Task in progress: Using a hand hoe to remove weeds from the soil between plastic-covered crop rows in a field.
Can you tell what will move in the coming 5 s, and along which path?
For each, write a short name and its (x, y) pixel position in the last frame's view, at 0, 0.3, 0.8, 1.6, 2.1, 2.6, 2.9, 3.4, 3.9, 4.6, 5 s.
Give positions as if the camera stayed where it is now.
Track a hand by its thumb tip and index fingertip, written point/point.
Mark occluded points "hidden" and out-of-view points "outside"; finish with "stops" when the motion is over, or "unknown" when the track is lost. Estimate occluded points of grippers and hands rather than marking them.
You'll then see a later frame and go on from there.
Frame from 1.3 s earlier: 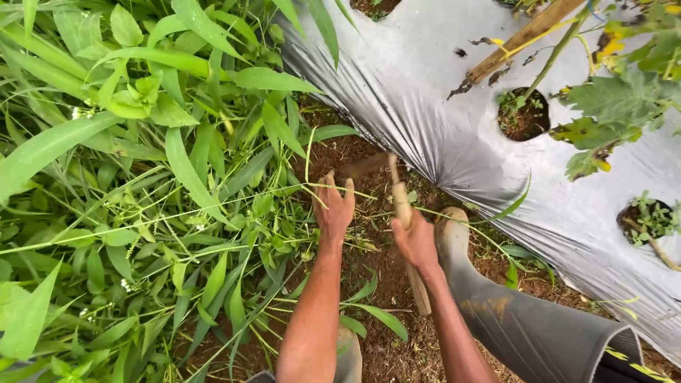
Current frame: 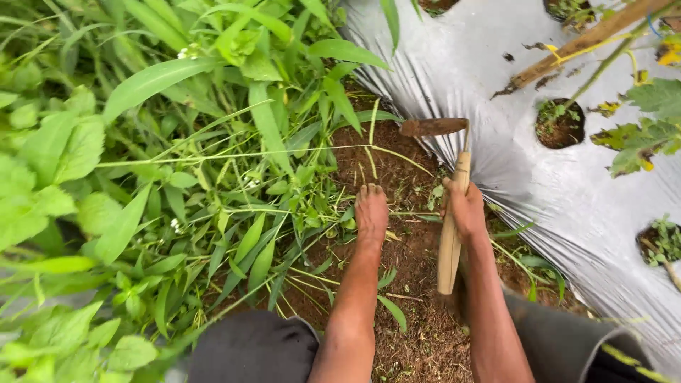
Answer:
wooden-handled hand hoe: (459, 194) (403, 214) (413, 200) (380, 202) (364, 224) (375, 236) (393, 234) (416, 206) (415, 218) (401, 214) (412, 194)
left hand: (381, 196)/(377, 191) (377, 201)/(374, 202) (336, 198)/(317, 179) (319, 198)/(311, 192) (322, 210)/(320, 210) (325, 217)/(316, 211) (331, 215)/(325, 208) (339, 189)/(310, 183) (352, 207)/(359, 216) (367, 207)/(333, 197) (376, 203)/(346, 197)
right hand: (444, 181)/(445, 191) (390, 192)/(389, 201) (398, 186)/(401, 195) (375, 181)/(374, 186) (345, 204)/(348, 210) (352, 222)/(357, 228) (371, 231)/(378, 235) (409, 192)/(407, 199) (403, 202)/(404, 210) (392, 200)/(392, 212) (406, 176)/(406, 184)

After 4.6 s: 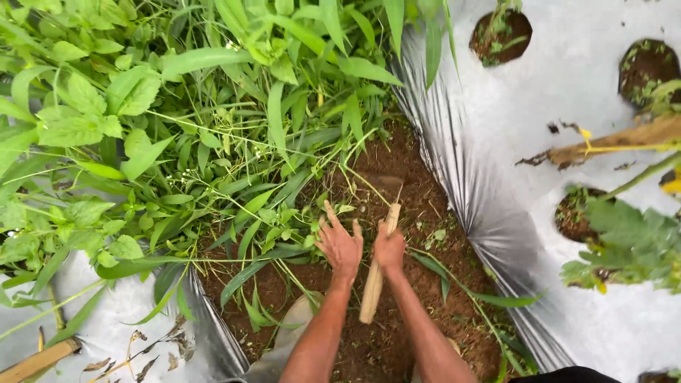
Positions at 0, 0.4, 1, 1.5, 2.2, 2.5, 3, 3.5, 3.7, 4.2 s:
wooden-handled hand hoe: (385, 242) (401, 227) (387, 249) (386, 263) (382, 359) outside hidden hidden hidden hidden
bunch of leafy green weeds: (289, 223) (289, 223) (299, 234) (304, 225) (275, 249) (231, 275) (282, 322) outside hidden hidden
left hand: (352, 222)/(325, 202) (366, 223)/(343, 207) (329, 242)/(305, 243) (344, 213)/(318, 243) (337, 260)/(311, 276) (309, 297)/(268, 334) outside unknown
right hand: (381, 225)/(380, 236) (400, 208)/(400, 216) (382, 231)/(382, 241) (377, 252)/(378, 259) (376, 327)/(373, 338) outside unknown

